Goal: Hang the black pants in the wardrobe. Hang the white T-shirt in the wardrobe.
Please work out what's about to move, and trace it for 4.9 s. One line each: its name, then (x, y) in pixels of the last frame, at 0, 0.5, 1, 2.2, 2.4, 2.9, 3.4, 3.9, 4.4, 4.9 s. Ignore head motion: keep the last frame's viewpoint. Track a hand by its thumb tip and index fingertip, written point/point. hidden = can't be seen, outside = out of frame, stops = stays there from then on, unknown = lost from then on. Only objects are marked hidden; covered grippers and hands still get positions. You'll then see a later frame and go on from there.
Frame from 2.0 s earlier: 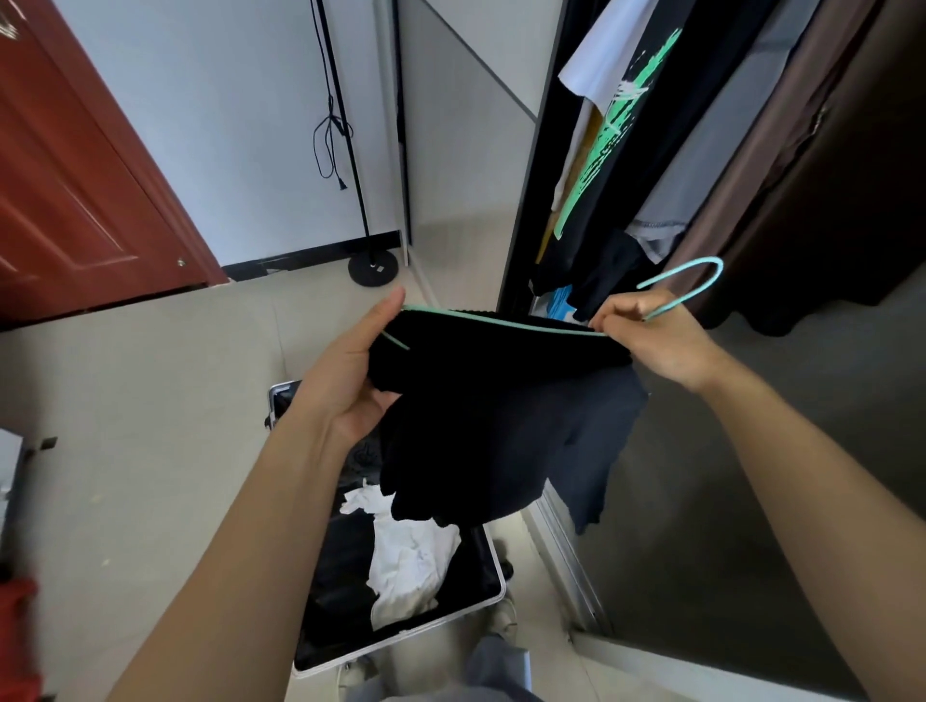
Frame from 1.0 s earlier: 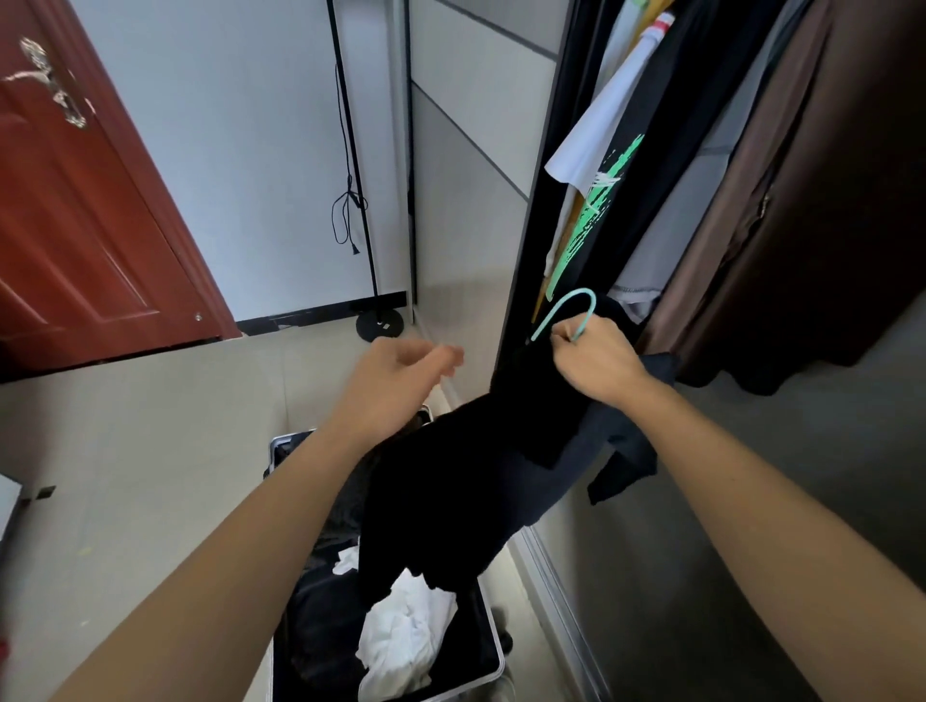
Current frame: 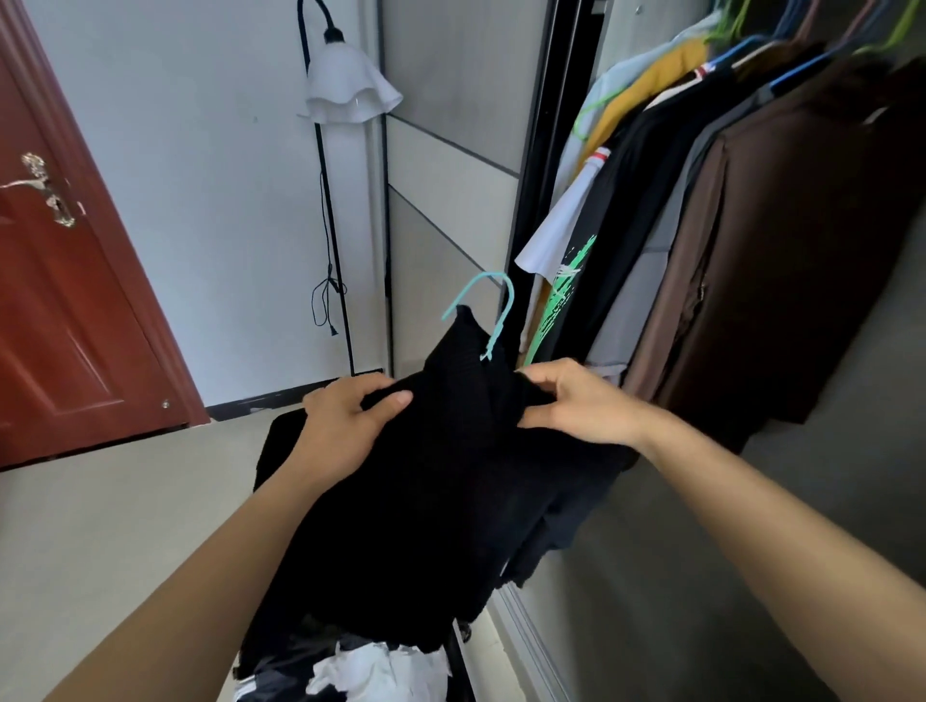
black garment: (434, 507) (674, 479) outside outside outside (893, 215) stops
mint green hanger: (485, 362) (633, 291) outside outside outside outside stops
plain white T-shirt: (369, 674) (369, 674) (369, 674) (369, 674) (369, 674) (369, 674) (369, 674) (369, 674) outside (375, 696)
left hand: (408, 385)/(411, 397) (547, 388)/(541, 385) (809, 231)/(842, 235) (739, 134)/(742, 126) (723, 156)/(722, 132) (477, 364)/(482, 324) (236, 586)/(246, 544) outside/(305, 691) outside (360, 696)/(374, 687)
right hand: (510, 424)/(497, 408) (636, 391)/(602, 375) outside (837, 58)/(856, 66) (844, 66)/(882, 73) (575, 321)/(588, 308) (354, 580)/(372, 560) outside outside (389, 664)/(376, 666)

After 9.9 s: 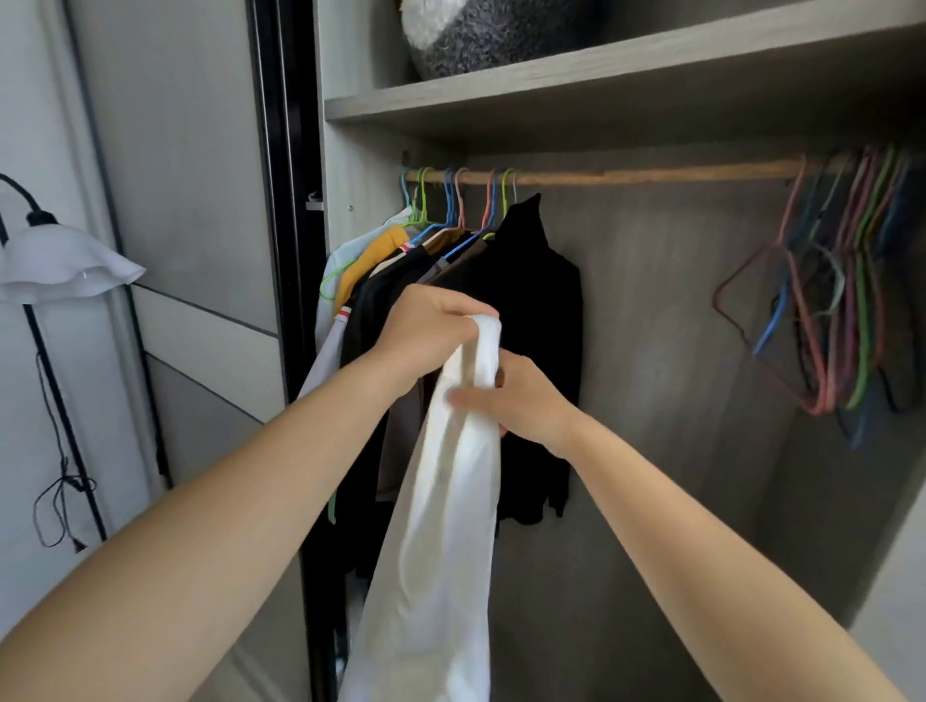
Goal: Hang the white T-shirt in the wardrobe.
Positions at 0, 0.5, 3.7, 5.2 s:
plain white T-shirt: (441, 528) (447, 574) (447, 530) (328, 676)
pink hanger: (784, 275) (784, 275) (643, 255) (334, 461)
left hand: (471, 328)/(498, 308) (444, 444)/(435, 458) (445, 389)/(439, 391) (182, 453)/(173, 462)
right hand: (451, 396)/(471, 392) (482, 389)/(466, 386) (644, 222)/(659, 233) (388, 419)/(414, 461)

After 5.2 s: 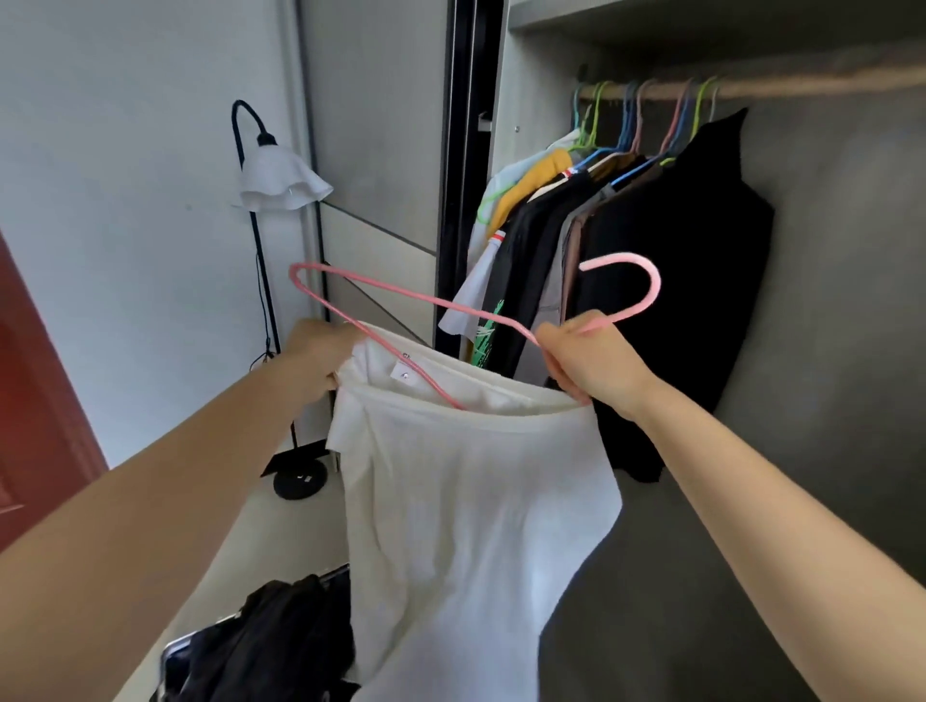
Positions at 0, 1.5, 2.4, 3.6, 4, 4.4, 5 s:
plain white T-shirt: (463, 528) (428, 546) (378, 564) (433, 598) (562, 654) (696, 569) (720, 344)
pink hanger: (514, 340) (505, 380) (413, 396) (419, 429) (530, 456) (729, 371) (806, 137)
left hand: (368, 333)/(361, 339) (303, 437)/(291, 457) (313, 403)/(295, 434) (349, 426)/(347, 423) (497, 450)/(489, 425) (651, 389)/(661, 383) (707, 206)/(706, 228)
right hand: (542, 332)/(563, 372) (506, 371)/(525, 385) (484, 444)/(500, 447) (434, 449)/(446, 460) (552, 476)/(568, 495) (742, 377)/(743, 379) (781, 133)/(769, 148)

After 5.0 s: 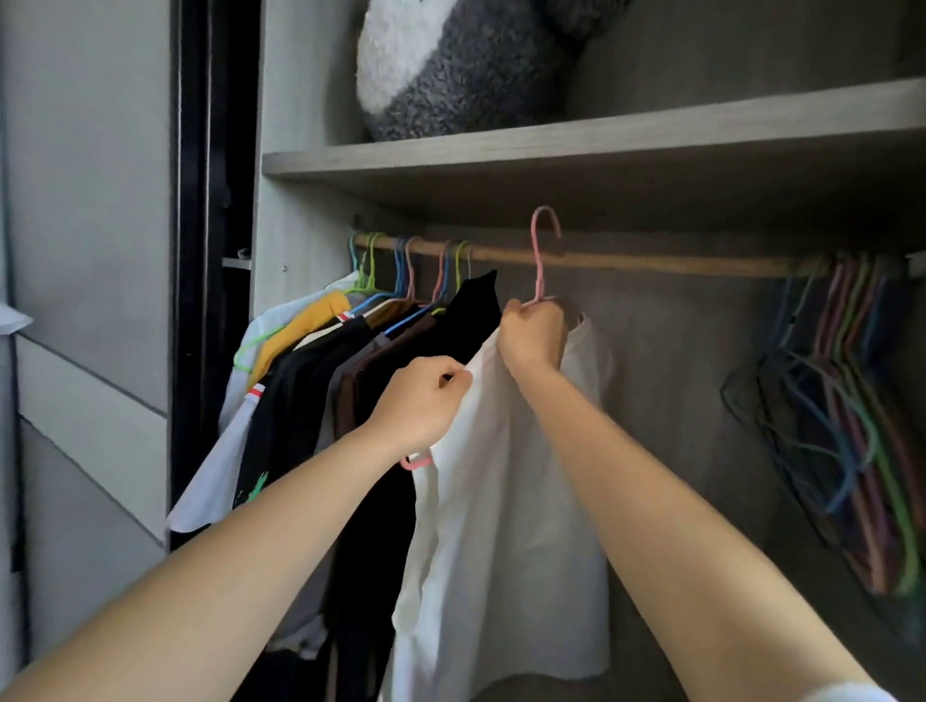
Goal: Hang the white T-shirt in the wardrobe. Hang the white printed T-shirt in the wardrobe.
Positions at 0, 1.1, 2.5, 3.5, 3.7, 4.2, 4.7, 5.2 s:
plain white T-shirt: (506, 521) (414, 558) stops
pink hanger: (538, 307) (482, 323) stops
left hand: (466, 370)/(470, 393) (311, 466)/(324, 440) outside outside outside unknown
right hand: (520, 300)/(515, 311) (426, 372)/(456, 365) outside outside outside unknown

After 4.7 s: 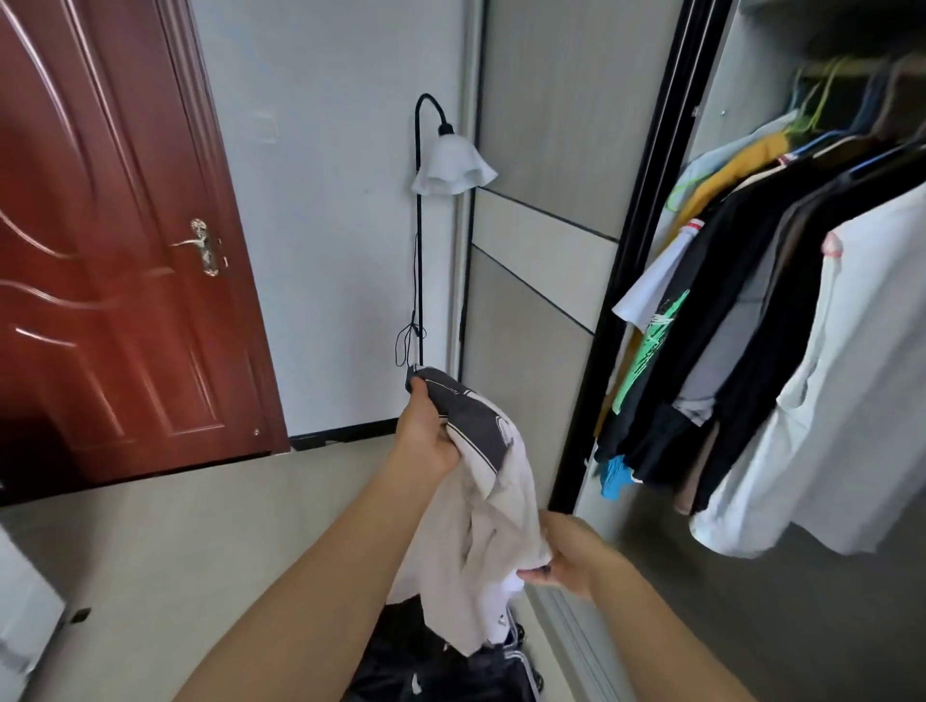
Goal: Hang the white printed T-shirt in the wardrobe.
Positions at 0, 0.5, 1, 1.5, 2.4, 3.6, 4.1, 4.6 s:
white printed T-shirt: (470, 514) (571, 432) (596, 413) (571, 432) (602, 457) (818, 443) (878, 433) (888, 448)
left hand: (420, 367)/(453, 384) (460, 370)/(464, 376) (536, 342)/(545, 349) (570, 353)/(572, 362) (550, 375)/(512, 398) (793, 266)/(822, 257) outside outside
right hand: (521, 526)/(516, 536) (615, 277)/(604, 269) (580, 277)/(581, 264) (583, 258)/(584, 256) (603, 314)/(627, 295) outside outside outside

